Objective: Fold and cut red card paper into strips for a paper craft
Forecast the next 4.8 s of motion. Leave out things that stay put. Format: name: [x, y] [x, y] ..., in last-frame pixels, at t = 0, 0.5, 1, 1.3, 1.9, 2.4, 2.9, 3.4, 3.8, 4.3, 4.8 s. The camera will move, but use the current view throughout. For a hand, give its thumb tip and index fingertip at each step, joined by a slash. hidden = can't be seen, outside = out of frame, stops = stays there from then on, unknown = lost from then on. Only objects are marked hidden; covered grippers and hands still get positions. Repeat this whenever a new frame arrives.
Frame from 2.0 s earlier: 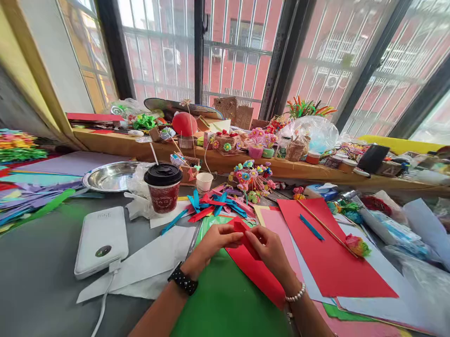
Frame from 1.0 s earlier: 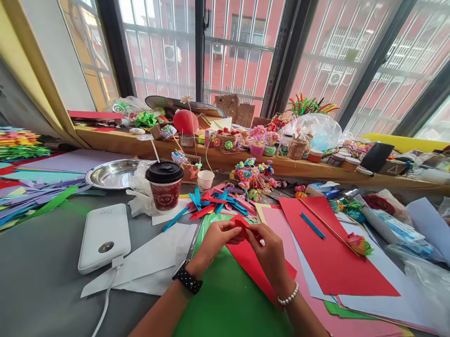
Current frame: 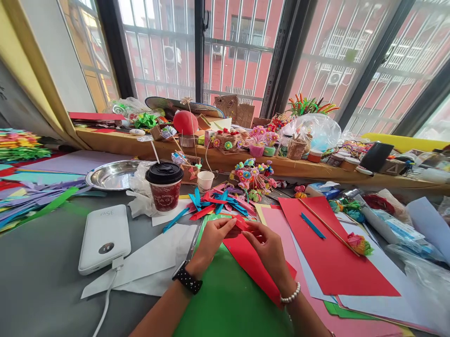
left hand: [238, 219]/[242, 225] [243, 225]/[242, 226] [244, 233]/[242, 232] [244, 231]/[243, 231] [241, 227]/[240, 231] [241, 226]/[239, 230] [240, 227]/[239, 227] [239, 229]/[238, 228] [237, 226]/[238, 224] [237, 228]/[236, 228] [232, 224]/[232, 224]
right hand: [247, 232]/[243, 225] [246, 234]/[243, 234] [245, 237]/[241, 241] [247, 233]/[242, 234] [246, 237]/[239, 235] [247, 237]/[240, 234] [249, 235]/[241, 229] [248, 233]/[244, 233] [253, 229]/[251, 234] stops

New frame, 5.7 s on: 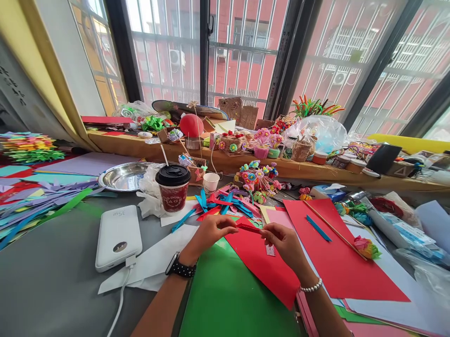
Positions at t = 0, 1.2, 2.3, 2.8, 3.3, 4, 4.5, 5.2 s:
small folded red paper strip: [250, 228] [251, 231] [247, 244] [238, 234] [207, 203] [209, 215] stops
red card paper piece: [263, 259] [263, 259] [263, 259] [263, 259] [263, 259] [263, 259] [257, 257] [239, 241]
left hand: [238, 229]/[238, 230] [243, 234]/[245, 234] [246, 243]/[248, 247] [235, 232]/[235, 236] [213, 209]/[217, 202] [240, 250]/[230, 226] [233, 239]/[229, 232] [219, 204]/[219, 201]
right hand: [263, 231]/[262, 235] [261, 233]/[259, 232] [249, 243]/[249, 250] [262, 231]/[260, 238] [270, 225]/[267, 229] [263, 240]/[268, 225] [267, 237]/[268, 226] [255, 239]/[253, 239]

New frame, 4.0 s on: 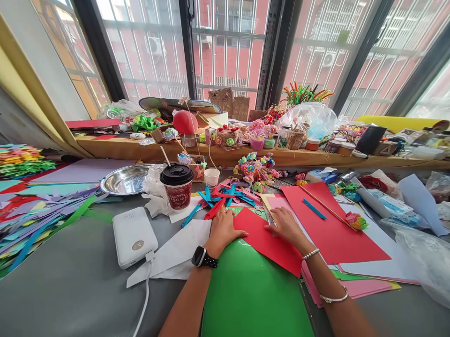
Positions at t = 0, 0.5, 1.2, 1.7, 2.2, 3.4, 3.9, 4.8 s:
red card paper piece: [266, 240] [265, 239] [251, 227] [263, 224] [254, 209] [263, 226] stops
left hand: [247, 236]/[235, 216] [239, 227]/[235, 221] [224, 198]/[223, 195] [252, 220]/[254, 221] [241, 206]/[244, 206] [255, 217]/[255, 212] stops
right hand: [266, 225]/[270, 211] [270, 222]/[270, 212] [260, 224]/[258, 225] [273, 213]/[267, 207] [276, 215]/[263, 203] [265, 215]/[261, 214] [265, 217]/[263, 214] [270, 211]/[265, 211]

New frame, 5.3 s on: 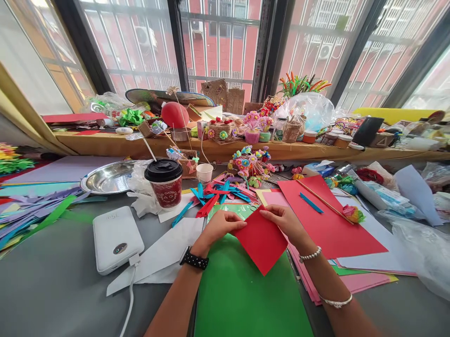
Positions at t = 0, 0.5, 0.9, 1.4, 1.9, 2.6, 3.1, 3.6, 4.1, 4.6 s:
red card paper piece: [262, 240] [263, 252] [258, 251] [253, 250] [251, 257] [246, 249] [251, 251] [249, 252] [241, 242] [251, 241]
left hand: [248, 225]/[245, 228] [251, 233]/[247, 236] [250, 225]/[247, 229] [248, 223]/[243, 228] [248, 223]/[246, 229] [241, 222]/[239, 227] [243, 224]/[241, 230] [247, 224]/[248, 229] [238, 216]/[239, 224] [233, 212]/[231, 218]
right hand: [261, 212]/[261, 216] [257, 216]/[259, 224] [256, 218]/[256, 225] [254, 223]/[256, 228] [252, 231]/[255, 236] [261, 223]/[261, 227] [253, 224]/[252, 230] [252, 225]/[251, 231] [264, 211]/[264, 215] [257, 217]/[257, 223]

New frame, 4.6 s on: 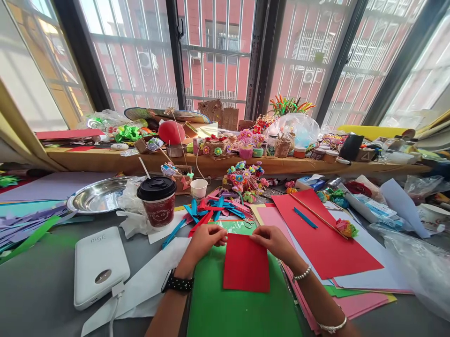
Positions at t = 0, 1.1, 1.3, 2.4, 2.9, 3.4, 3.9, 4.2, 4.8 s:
red card paper piece: [246, 262] [247, 266] [248, 264] [244, 273] [248, 272] [240, 265] [248, 264] [247, 268] [243, 259]
left hand: [227, 230]/[226, 237] [236, 237]/[235, 243] [229, 232]/[228, 238] [236, 241]/[237, 249] [239, 243]/[241, 248] [230, 237]/[231, 243] [226, 232]/[227, 238] [239, 241]/[240, 245] [232, 234]/[231, 240]
right hand: [252, 235]/[253, 242] [246, 240]/[246, 247] [249, 238]/[248, 245] [246, 241]/[245, 248] [247, 241]/[246, 247] [255, 233]/[256, 239] [249, 236]/[248, 242] [248, 237]/[247, 243] [251, 232]/[250, 237]

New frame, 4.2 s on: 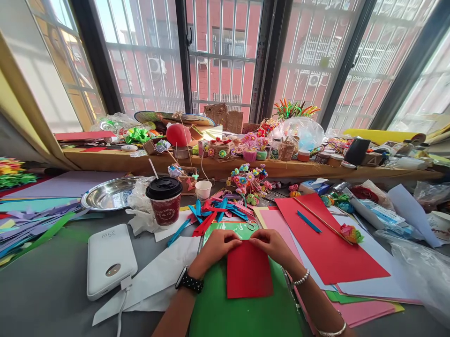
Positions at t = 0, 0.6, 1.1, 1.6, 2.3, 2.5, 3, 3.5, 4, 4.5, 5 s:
red card paper piece: [249, 269] [245, 260] [246, 263] [254, 253] [247, 227] [242, 237] [244, 241] stops
left hand: [241, 242]/[243, 246] [235, 234]/[234, 240] [242, 237]/[243, 243] [231, 230]/[230, 236] [235, 226]/[234, 225] [238, 227]/[239, 225] [242, 229]/[243, 227] [238, 226]/[239, 225] [230, 223]/[229, 222] [232, 224]/[233, 223] [234, 224]/[236, 225]
right hand: [251, 238]/[250, 244] [254, 233]/[252, 238] [256, 230]/[254, 237] [262, 224]/[259, 231] [261, 225]/[260, 232] [256, 231]/[257, 238] [260, 226]/[256, 232] stops

